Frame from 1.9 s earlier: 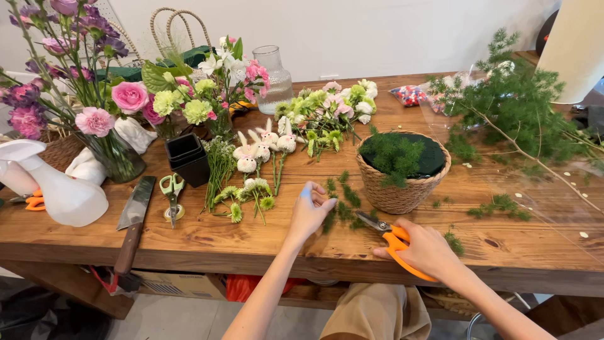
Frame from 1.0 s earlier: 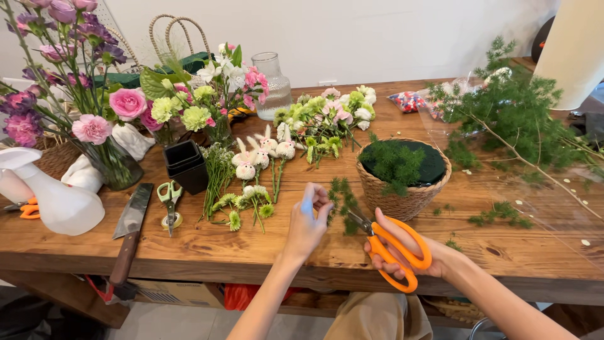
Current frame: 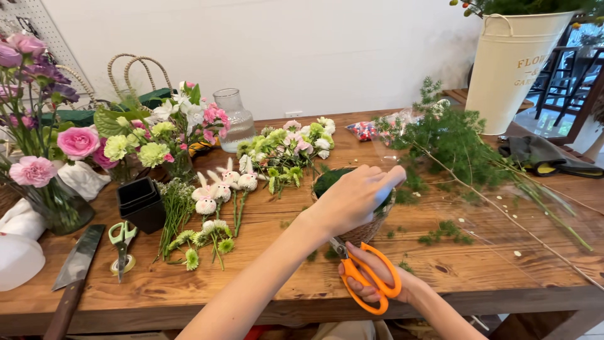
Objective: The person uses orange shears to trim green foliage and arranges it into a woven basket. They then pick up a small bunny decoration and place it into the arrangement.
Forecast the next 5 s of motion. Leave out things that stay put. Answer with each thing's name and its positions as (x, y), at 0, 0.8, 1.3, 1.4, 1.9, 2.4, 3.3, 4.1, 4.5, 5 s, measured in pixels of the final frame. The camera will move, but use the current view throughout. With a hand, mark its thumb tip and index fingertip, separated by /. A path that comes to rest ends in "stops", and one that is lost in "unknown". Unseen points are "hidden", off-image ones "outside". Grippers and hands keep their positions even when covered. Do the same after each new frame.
orange shears: (361, 270) (362, 271) (360, 273) (360, 271) (401, 288) (461, 278) (450, 273) (452, 278) (449, 276) (455, 274)
small fern sprig: (400, 192) (395, 217) (387, 225) (387, 225) (387, 225) (386, 227) (387, 223) (370, 157) (371, 164) hidden
left hand: (366, 193)/(392, 189) (365, 207)/(391, 199) (368, 196)/(369, 194) (342, 177)/(346, 169) (356, 202)/(369, 185) (355, 199)/(378, 184) (356, 207)/(385, 201) (346, 159)/(367, 142) (346, 165)/(369, 148) (355, 155)/(364, 138)
right hand: (346, 242)/(341, 276) (348, 245)/(340, 275) (345, 245)/(341, 278) (344, 245)/(340, 277) (376, 277)/(374, 299) (441, 259)/(432, 280) (429, 253)/(424, 273) (431, 255)/(424, 276) (428, 255)/(421, 277) (434, 254)/(427, 274)

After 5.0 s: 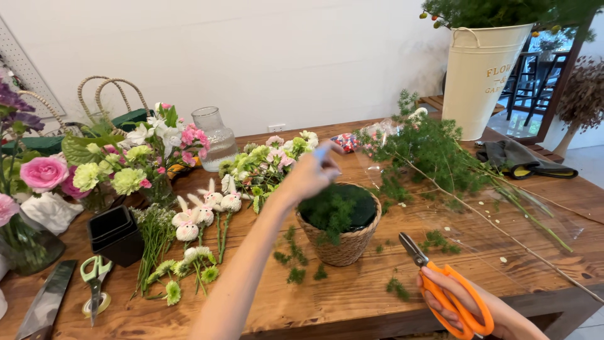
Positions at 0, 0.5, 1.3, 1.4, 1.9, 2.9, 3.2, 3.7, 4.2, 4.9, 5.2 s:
orange shears: (444, 288) (488, 257) (427, 200) (428, 200) (439, 206) (285, 319) (300, 315) (306, 313) (316, 307) (318, 304) (332, 303)
forked fern sprig: hidden hidden (382, 139) (382, 140) (359, 110) (217, 276) (234, 277) (240, 279) (260, 290) (271, 286) (279, 274)
left hand: (337, 173)/(345, 156) (380, 130)/(386, 125) (380, 129)/(377, 132) (379, 129)/(371, 132) (355, 101)/(355, 98) (184, 301)/(198, 267) (209, 295)/(221, 267) (236, 279)/(225, 262) (254, 293)/(245, 259) (260, 288)/(258, 264) (273, 260)/(253, 242)
right hand: (422, 268)/(417, 289) (467, 234)/(457, 252) (417, 176)/(410, 197) (415, 177)/(409, 197) (427, 180)/(411, 196) (265, 295)/(263, 325) (275, 291)/(280, 322) (283, 302)/(286, 320) (290, 319)/(317, 308) (291, 310)/(316, 313) (307, 315)/(332, 302)

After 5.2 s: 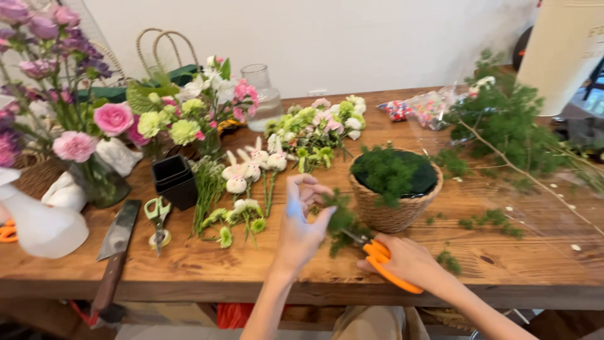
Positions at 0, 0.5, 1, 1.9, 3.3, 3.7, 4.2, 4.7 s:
orange shears: (381, 258) (382, 268) (384, 268) (382, 263) (381, 266) (379, 265) (381, 269) (529, 251)
forked fern sprig: (342, 219) (421, 189) (427, 203) (402, 188) (434, 194) (417, 204) stops
left hand: (334, 207)/(317, 187) (415, 187)/(417, 167) (412, 197)/(421, 205) (377, 184)/(405, 174) (417, 186)/(435, 185) (397, 207)/(400, 188) (392, 221)/(403, 189) (418, 214)/(429, 211)
right hand: (356, 265)/(381, 257) (362, 272)/(380, 258) (369, 269)/(395, 267) (363, 270)/(378, 245) (377, 267)/(392, 264) (361, 275)/(378, 257) (360, 277)/(386, 265) (500, 262)/(492, 244)

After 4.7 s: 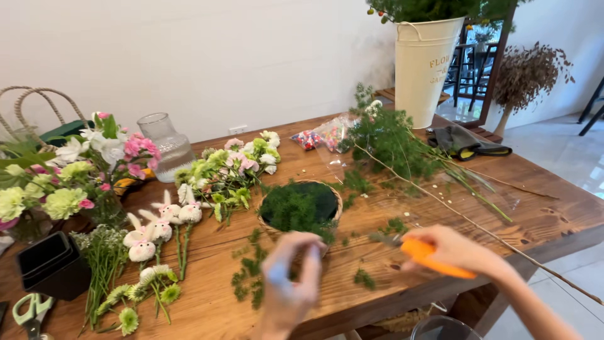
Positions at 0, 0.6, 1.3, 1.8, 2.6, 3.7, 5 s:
orange shears: (422, 253) (454, 198) (440, 201) (461, 241) (315, 306) (296, 291) (308, 301)
bushy fern sprig: hidden hidden (415, 146) (394, 229) (250, 282) (239, 257) (269, 227)
left hand: (315, 249)/(324, 244) (394, 176)/(394, 165) (422, 162)/(425, 156) (362, 278)/(376, 259) outside/(236, 321) (221, 264)/(225, 257) (264, 233)/(266, 230)
right hand: (403, 270)/(395, 254) (432, 207)/(452, 188) (441, 209)/(445, 190) (436, 238)/(436, 236) (292, 324)/(299, 288) (271, 303)/(289, 291) (289, 317)/(305, 285)

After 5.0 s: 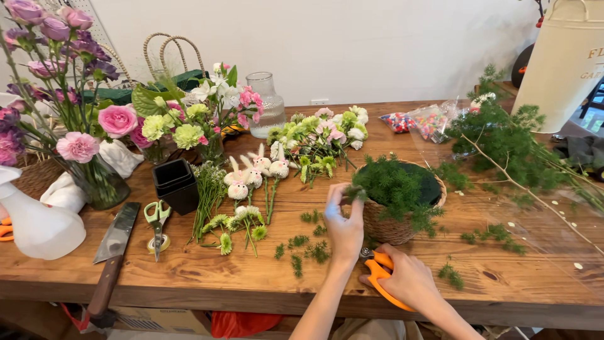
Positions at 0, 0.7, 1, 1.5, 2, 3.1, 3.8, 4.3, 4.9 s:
orange shears: (379, 270) (380, 272) (379, 268) (380, 265) (379, 264) (367, 260) (377, 265) stops
feathery fern sprig: (316, 251) (316, 251) (314, 249) (311, 246) (301, 211) (335, 215) (437, 154) (458, 180) (456, 180)
left hand: (360, 193)/(362, 190) (362, 199)/(359, 210) (338, 208)/(341, 196) (283, 253)/(297, 248) (296, 214)/(293, 217) (325, 218)/(321, 223) (435, 157)/(436, 151) (450, 186)/(444, 193) (437, 185)/(435, 190)
right hand: (360, 278)/(378, 256) (360, 280)/(377, 254) (360, 279)/(377, 255) (362, 275)/(378, 252) (360, 273)/(373, 256) (364, 272)/(365, 249) (360, 273)/(373, 253) (360, 274)/(374, 246) (360, 274)/(374, 247)

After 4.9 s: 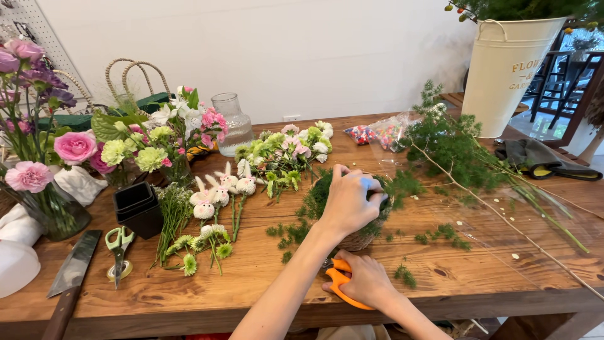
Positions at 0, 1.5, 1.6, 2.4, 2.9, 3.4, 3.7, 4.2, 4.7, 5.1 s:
orange shears: (340, 278) (445, 275) (488, 252) (583, 210) (601, 204) (574, 210) (564, 215) (538, 209) (543, 209) (513, 237)
long fern branch: (450, 162) (450, 162) (450, 162) (469, 141) (457, 166) (460, 169) (456, 164) stops
wispy fern sprig: hidden hidden hidden hidden (448, 217) (470, 220) (472, 216) (476, 209) (465, 221) (436, 238)
left hand: (382, 195)/(382, 200) (327, 157)/(337, 158) (332, 156)/(341, 156) (424, 259)/(433, 260) (425, 192)/(432, 173) (440, 254)/(439, 228) (454, 234)/(433, 198) (481, 200)/(476, 185) (435, 196)/(437, 193) (409, 233)/(417, 226)
right hand: (323, 286)/(337, 258) (422, 293)/(424, 271) (483, 258)/(472, 240) (567, 217)/(572, 202) (597, 206)/(584, 191) (571, 214)/(563, 195) (554, 224)/(553, 201) (535, 213)/(528, 198) (535, 206)/(541, 195) (508, 246)/(500, 219)

